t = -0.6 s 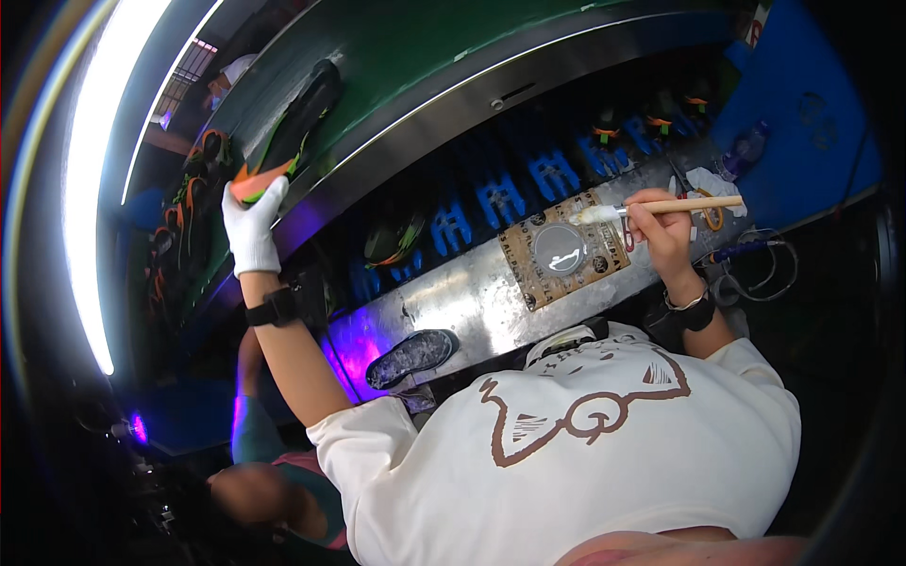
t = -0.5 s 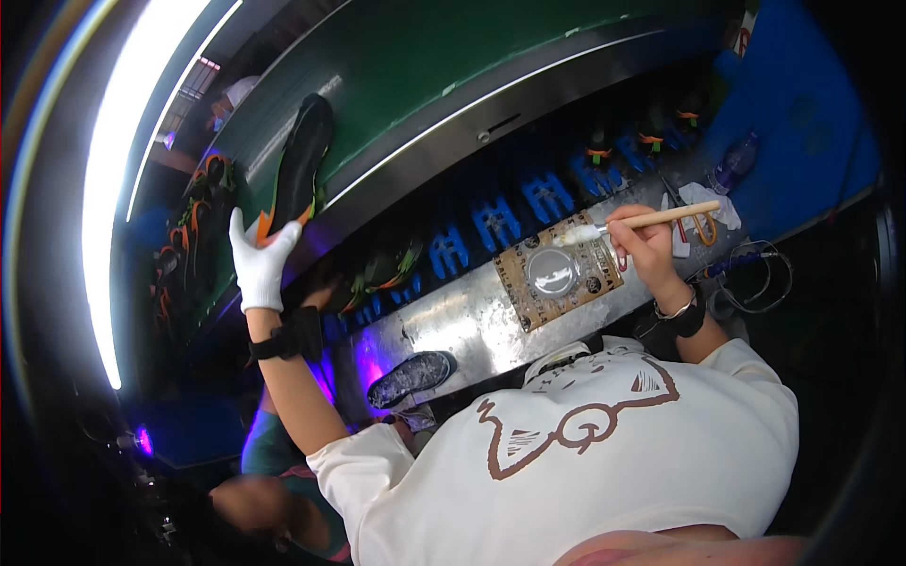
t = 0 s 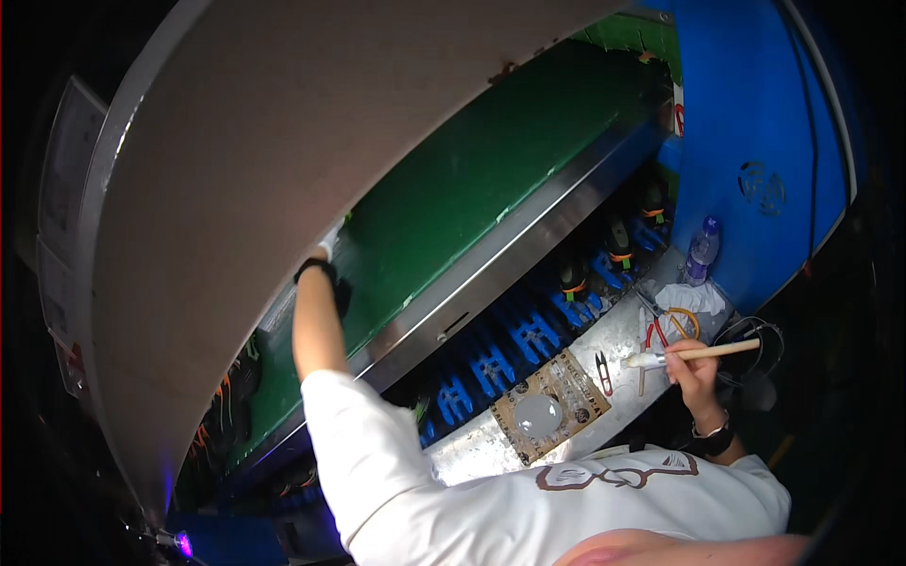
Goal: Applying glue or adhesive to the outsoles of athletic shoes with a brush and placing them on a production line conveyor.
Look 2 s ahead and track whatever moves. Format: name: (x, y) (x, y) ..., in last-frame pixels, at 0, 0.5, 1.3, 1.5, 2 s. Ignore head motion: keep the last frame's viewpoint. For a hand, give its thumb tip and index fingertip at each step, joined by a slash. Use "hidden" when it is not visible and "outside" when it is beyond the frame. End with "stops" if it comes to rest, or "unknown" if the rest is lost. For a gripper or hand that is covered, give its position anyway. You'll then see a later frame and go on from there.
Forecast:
wooden-handled glue brush: (691, 354) (622, 359) (566, 403) (589, 389) (598, 359)
black outsole with orange and green trim: hidden hidden (267, 401) (273, 392) (387, 487)
left hand: (350, 231)/(320, 221) (276, 351)/(255, 341) (255, 398)/(254, 408) (272, 386)/(264, 391) (348, 478)/(366, 441)
right hand: (669, 359)/(669, 352) (604, 367)/(603, 360) (546, 413)/(546, 407) (567, 400)/(566, 394) (577, 379)/(574, 373)

